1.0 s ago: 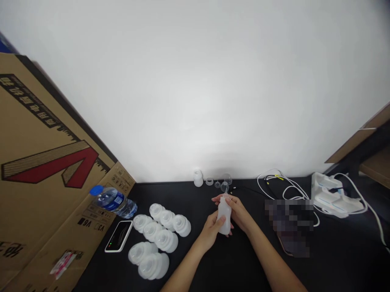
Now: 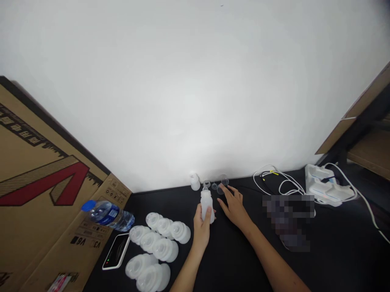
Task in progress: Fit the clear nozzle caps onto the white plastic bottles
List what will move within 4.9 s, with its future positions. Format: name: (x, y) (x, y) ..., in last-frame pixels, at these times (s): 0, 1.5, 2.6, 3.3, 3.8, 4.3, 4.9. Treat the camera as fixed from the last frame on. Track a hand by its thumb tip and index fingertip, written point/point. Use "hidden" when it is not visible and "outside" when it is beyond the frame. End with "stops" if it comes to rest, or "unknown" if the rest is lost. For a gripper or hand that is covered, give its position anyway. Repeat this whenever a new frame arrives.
white plastic bottle: (207, 208) (209, 208) (210, 209) (217, 212) stops
clear dome cap: (221, 189) (221, 191) (220, 194) (224, 198) (221, 196) (218, 192) (219, 194)
nozzle cap with collar: (206, 192) (217, 196) (218, 198) (223, 202) (220, 200) (218, 196) (218, 197)
left hand: (210, 205)/(211, 207) (214, 207)/(209, 204) (214, 208)/(209, 207) (221, 215)/(216, 206) (217, 212)/(217, 206) (214, 210)/(214, 207) (221, 216)/(216, 206)
right hand: (220, 199)/(218, 186) (225, 191)/(225, 189) (223, 195)/(222, 190) (227, 191)/(218, 190) (223, 194)/(218, 193) (224, 194)/(218, 192) (220, 198)/(217, 194)

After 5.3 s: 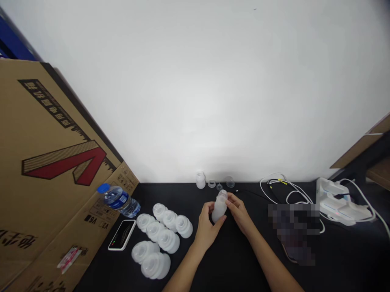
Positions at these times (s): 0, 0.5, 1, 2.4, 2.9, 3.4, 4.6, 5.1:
white plastic bottle: (219, 209) (220, 211) (219, 210) (206, 203) (185, 210) stops
clear dome cap: (222, 195) (226, 195) (225, 195) (206, 197) (183, 204) (180, 206) stops
nozzle cap with collar: (222, 199) (225, 198) (224, 198) (207, 199) (184, 206) (181, 207) stops
white screw collar ring: (211, 184) (211, 184) (211, 184) (211, 184) (211, 184) (211, 184) (214, 200) (210, 207)
clear nozzle tip: (219, 187) (219, 187) (219, 187) (219, 187) (219, 187) (219, 187) (216, 208) (218, 209)
left hand: (223, 216)/(218, 206) (224, 216)/(222, 204) (223, 215)/(220, 204) (237, 240)/(234, 240) (228, 227)/(228, 228) (232, 231)/(230, 234) (212, 210)/(211, 194) (210, 203)/(210, 202)
right hand: (225, 200)/(221, 197) (225, 200)/(221, 195) (223, 200)/(222, 198) (204, 206)/(205, 199) (185, 217)/(182, 209) (220, 184)/(218, 180) (214, 207)/(213, 206) (218, 208)/(218, 198)

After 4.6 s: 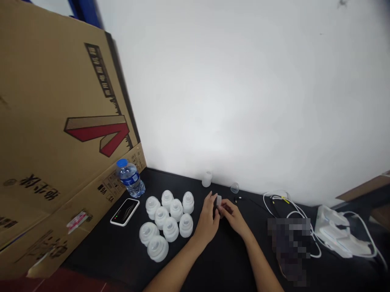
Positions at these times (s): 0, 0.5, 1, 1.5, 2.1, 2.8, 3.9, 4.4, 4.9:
white screw collar ring: (219, 201) (214, 206) (212, 205) (212, 203) (221, 208) (213, 207) (212, 210) (216, 203) (210, 199)
clear nozzle tip: (220, 208) (222, 210) (224, 203) (225, 206) (224, 206) (216, 203) (214, 205) (216, 198) (208, 197)
left hand: (216, 210)/(217, 195) (216, 203)/(214, 202) (214, 202)/(212, 201) (212, 201)/(212, 198) (226, 214)/(225, 204) (217, 205)/(213, 202) (215, 204)/(210, 209) (218, 205)/(213, 199) (210, 199)/(209, 195)
right hand: (219, 207)/(217, 207) (223, 209)/(223, 200) (226, 203)/(225, 201) (226, 205)/(224, 205) (223, 208)/(225, 205) (219, 212)/(217, 209) (217, 215)/(216, 215) (222, 206)/(219, 204) (213, 183)/(210, 173)

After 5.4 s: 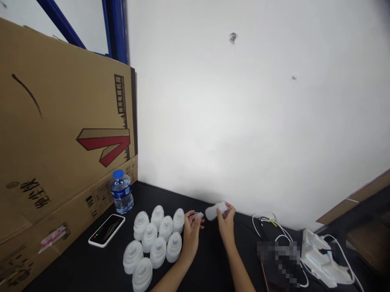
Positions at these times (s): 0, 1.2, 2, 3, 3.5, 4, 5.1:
white plastic bottle: (216, 211) (212, 238) (209, 229) (208, 229) (209, 230) (210, 232) (212, 235)
white screw collar ring: (199, 216) (206, 217) (221, 220) (219, 218) (222, 222) stops
clear nozzle tip: (197, 213) (205, 212) (224, 218) (223, 214) (226, 219) (227, 219) (225, 216)
left hand: (198, 215)/(194, 212) (204, 220)/(204, 213) (214, 233)/(210, 219) (213, 228)/(213, 227) (215, 231)/(213, 228) (216, 233)/(214, 229) (220, 247)/(216, 225)
right hand: (218, 207)/(225, 202) (213, 226)/(210, 215) (225, 220)/(222, 214) (225, 223)/(224, 213) (227, 222)/(224, 215) (223, 224)/(222, 214) (223, 224)/(216, 217)

